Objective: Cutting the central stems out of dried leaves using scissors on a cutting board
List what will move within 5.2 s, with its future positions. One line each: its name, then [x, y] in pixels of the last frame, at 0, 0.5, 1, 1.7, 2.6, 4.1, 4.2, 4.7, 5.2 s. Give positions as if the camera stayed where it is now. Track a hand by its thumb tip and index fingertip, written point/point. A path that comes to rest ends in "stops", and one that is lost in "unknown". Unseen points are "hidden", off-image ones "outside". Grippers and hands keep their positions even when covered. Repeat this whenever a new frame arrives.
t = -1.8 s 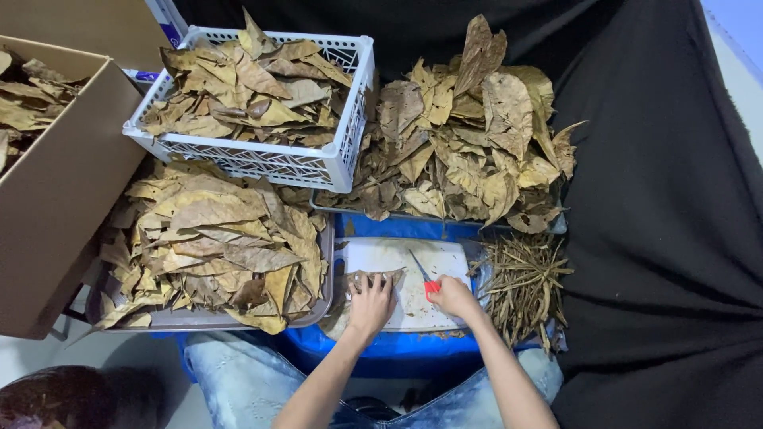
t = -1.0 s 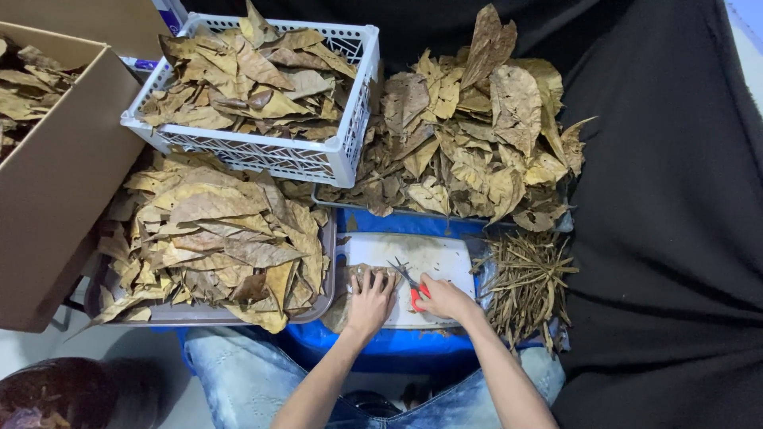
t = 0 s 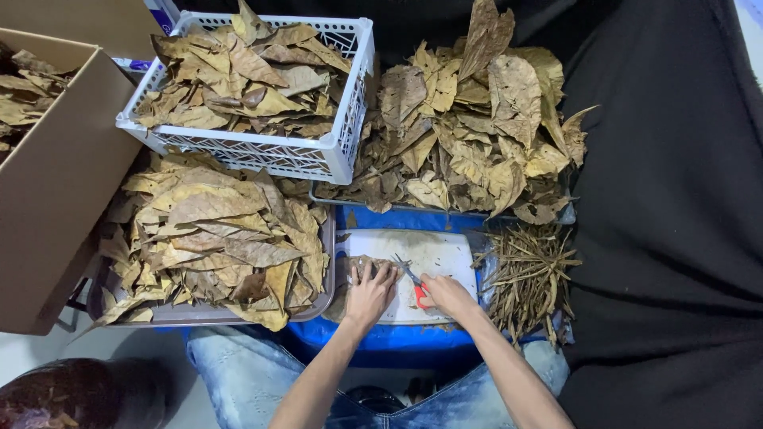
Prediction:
brown dried leaf: [365, 272] [364, 270] [365, 259] [366, 256] [371, 252] stops
left hand: [392, 286]/[394, 269] [390, 288]/[395, 273] [384, 295]/[397, 280] [386, 294]/[396, 281] [390, 301]/[398, 284] [401, 308]/[402, 280] stops
right hand: [415, 304]/[422, 287] [422, 295]/[427, 280] [451, 242]/[448, 239] [445, 245]/[445, 237] [418, 286]/[417, 279] [434, 303]/[431, 293] [433, 302]/[431, 292] [436, 300]/[428, 283] [428, 300]/[422, 281]

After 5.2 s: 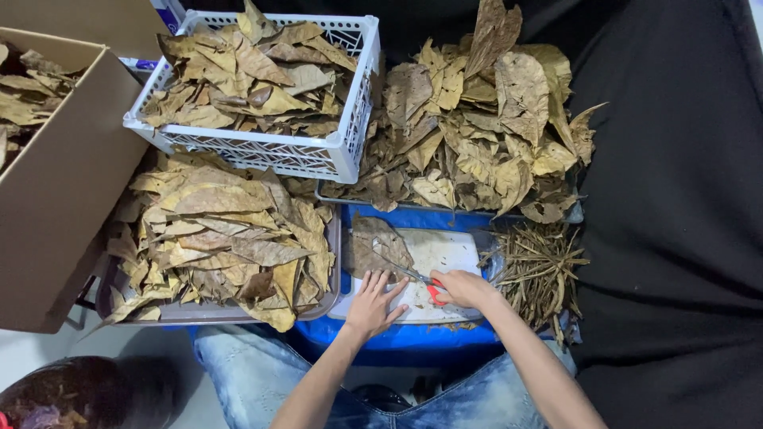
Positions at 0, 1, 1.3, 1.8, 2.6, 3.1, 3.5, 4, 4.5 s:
red-handled scissors: [427, 281] [426, 281] [424, 280] [423, 279] [420, 279] [421, 280] [417, 278] [414, 278] [411, 277]
right hand: [435, 299]/[429, 280] [433, 295]/[426, 276] [430, 296]/[426, 277] [435, 295]/[430, 281] [425, 294]/[422, 277] [428, 295]/[426, 279] [423, 295]/[422, 278] stops

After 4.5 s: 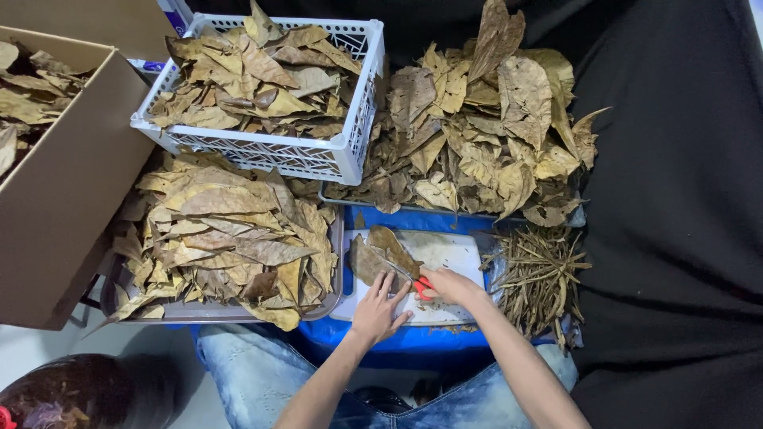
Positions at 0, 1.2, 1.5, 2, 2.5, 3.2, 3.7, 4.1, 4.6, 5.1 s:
brown dried leaf: [383, 259] [381, 260] [382, 261] [382, 262] [383, 264] [384, 265] [385, 270] [387, 271] [388, 274] [390, 279]
right hand: [422, 296]/[421, 282] [420, 295]/[420, 281] [421, 293]/[420, 281] [418, 293]/[422, 284] [414, 291]/[424, 285] [409, 290]/[420, 285] stops

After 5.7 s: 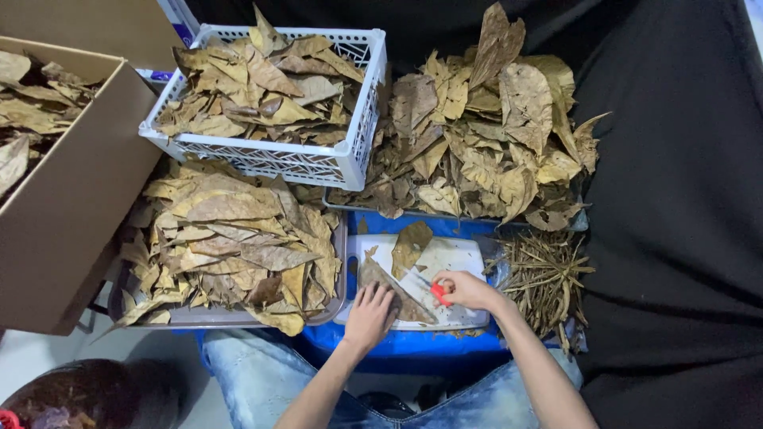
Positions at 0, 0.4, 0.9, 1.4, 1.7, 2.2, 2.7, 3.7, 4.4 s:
red-handled scissors: [433, 286] [453, 264] [456, 272] [456, 272] [456, 272] [456, 272] [456, 272] [456, 273] [455, 278]
brown dried leaf: [391, 293] [391, 294] [390, 293] [383, 286] [384, 290] [380, 287] [397, 287] [392, 278] [389, 275]
olive-tan leaf half: [410, 248] [410, 248] [408, 247] [409, 243] [408, 242] [374, 249] [245, 208] [208, 200] [208, 200]
left hand: [395, 312]/[392, 294] [394, 312]/[391, 296] [392, 311]/[391, 297] [393, 311]/[391, 294] [392, 312]/[390, 295] [393, 309]/[389, 289] [404, 302]/[398, 284] [408, 310]/[404, 285] [410, 313]/[404, 285]
right hand: [446, 304]/[432, 293] [451, 284]/[450, 269] [420, 267]/[420, 264] [384, 269]/[397, 252] [408, 272]/[402, 256] [399, 262]/[388, 256] [268, 242]/[249, 233] [455, 290]/[465, 277] [463, 297]/[463, 286]

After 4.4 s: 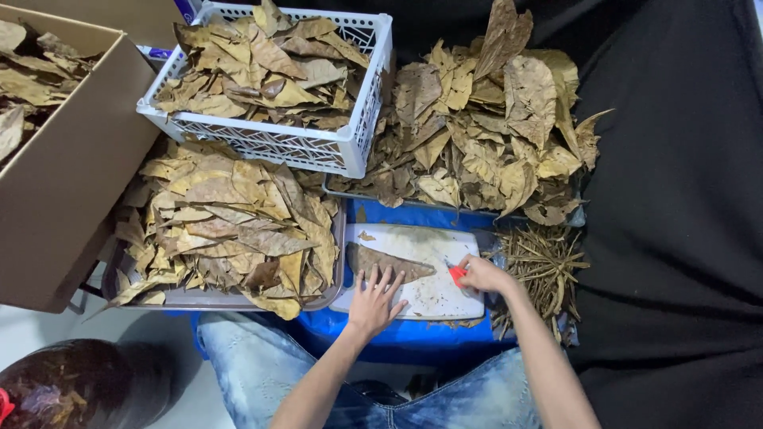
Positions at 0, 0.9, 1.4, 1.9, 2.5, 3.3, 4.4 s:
red-handled scissors: [453, 269] [447, 280] [446, 281] [443, 282] [441, 280] [435, 277] [431, 277]
right hand: [460, 288]/[461, 277] [461, 297]/[459, 282] [461, 299]/[459, 286] [457, 297]/[457, 287] [453, 294]/[450, 283] [444, 291]/[442, 277] [437, 290]/[439, 278]

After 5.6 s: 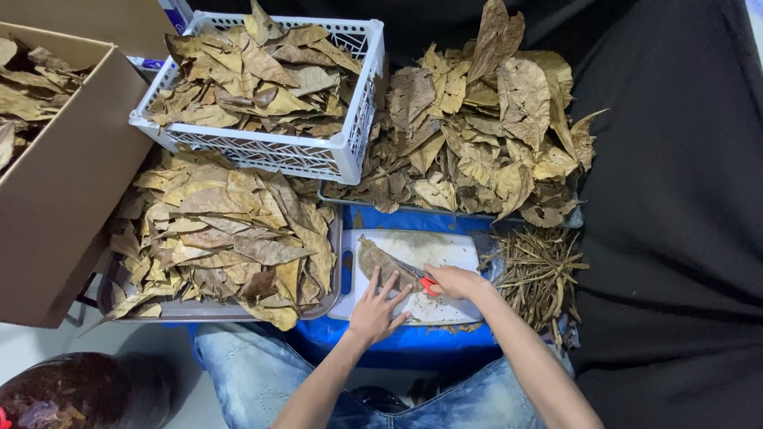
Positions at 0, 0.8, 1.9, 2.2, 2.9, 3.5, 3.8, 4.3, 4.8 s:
red-handled scissors: [421, 279] [419, 275] [408, 272] [407, 271] [425, 269] [418, 278] [409, 277] [430, 270] [465, 269]
brown dried leaf: [385, 266] [387, 268] [387, 271] [388, 272] [395, 278] [402, 285] stops
thin leaf stem: hidden hidden hidden hidden hidden hidden [398, 265] [410, 264] [423, 268]
left hand: [413, 315]/[413, 287] [417, 318]/[416, 289] [420, 321]/[420, 294] [420, 320]/[420, 294] [415, 320]/[415, 294] [399, 307]/[397, 283] [403, 309]/[401, 284] [403, 309]/[401, 284] [397, 305]/[398, 283]
right hand: [429, 291]/[426, 279] [427, 290]/[427, 278] [415, 285]/[412, 275] [416, 284]/[413, 272] [433, 286]/[433, 270] [424, 287]/[428, 284] [415, 288]/[418, 283] [435, 287]/[440, 279] [470, 291]/[476, 278]

